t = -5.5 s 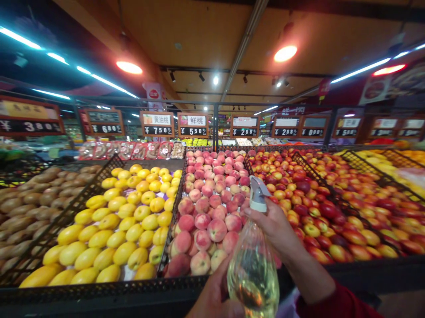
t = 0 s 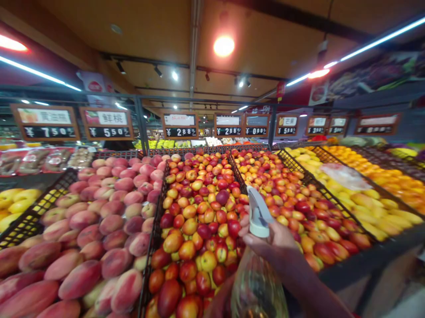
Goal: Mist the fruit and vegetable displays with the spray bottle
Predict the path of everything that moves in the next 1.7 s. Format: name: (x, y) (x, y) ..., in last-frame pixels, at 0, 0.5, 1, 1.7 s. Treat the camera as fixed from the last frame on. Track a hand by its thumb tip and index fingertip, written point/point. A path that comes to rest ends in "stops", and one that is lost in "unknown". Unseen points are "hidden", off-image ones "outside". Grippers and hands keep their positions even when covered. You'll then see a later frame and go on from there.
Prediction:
clear spray bottle with yellowish liquid: (259, 277) (273, 265) (274, 266) (251, 268)
right hand: (243, 233)/(244, 230) (257, 217)/(257, 212) (259, 213)/(257, 208) (234, 212)/(235, 206)

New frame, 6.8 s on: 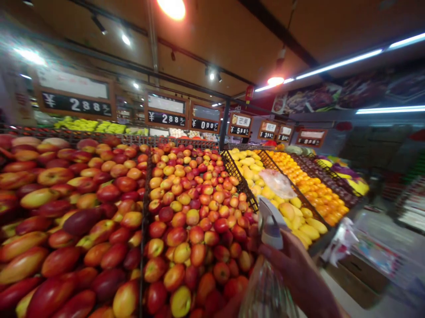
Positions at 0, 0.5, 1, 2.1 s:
clear spray bottle with yellowish liquid: (268, 288) (301, 261) (323, 263) (313, 284)
right hand: (254, 242)/(253, 238) (290, 221)/(281, 209) (310, 218)/(294, 213) (295, 222)/(276, 212)

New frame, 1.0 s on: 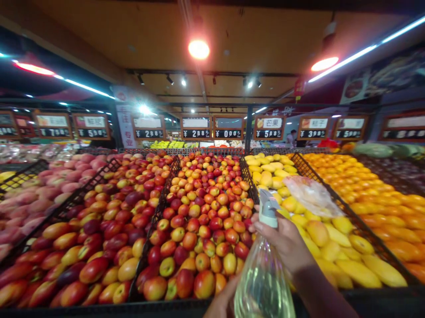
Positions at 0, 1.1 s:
clear spray bottle with yellowish liquid: (264, 273) (223, 274)
left hand: (253, 317)/(257, 274) outside/(221, 269)
right hand: (253, 219)/(253, 215) (217, 213)/(226, 208)

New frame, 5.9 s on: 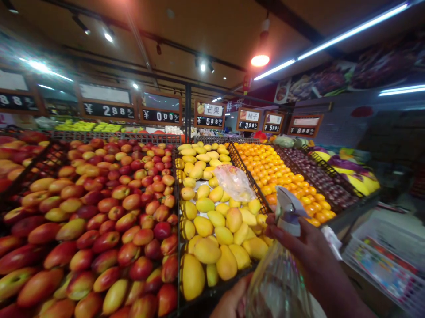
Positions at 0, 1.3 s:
clear spray bottle with yellowish liquid: (279, 277) (256, 243)
right hand: (269, 225)/(269, 220) (237, 199)/(237, 195)

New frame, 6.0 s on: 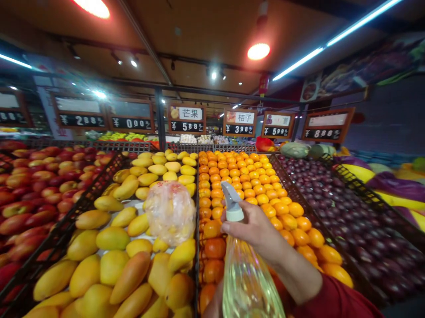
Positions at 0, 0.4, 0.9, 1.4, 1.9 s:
clear spray bottle with yellowish liquid: (246, 269) (270, 258) (319, 261) (367, 257) (420, 243)
right hand: (220, 225)/(219, 212) (248, 206)/(250, 204) (296, 205)/(296, 207) (342, 201)/(333, 198) (403, 193)/(396, 193)

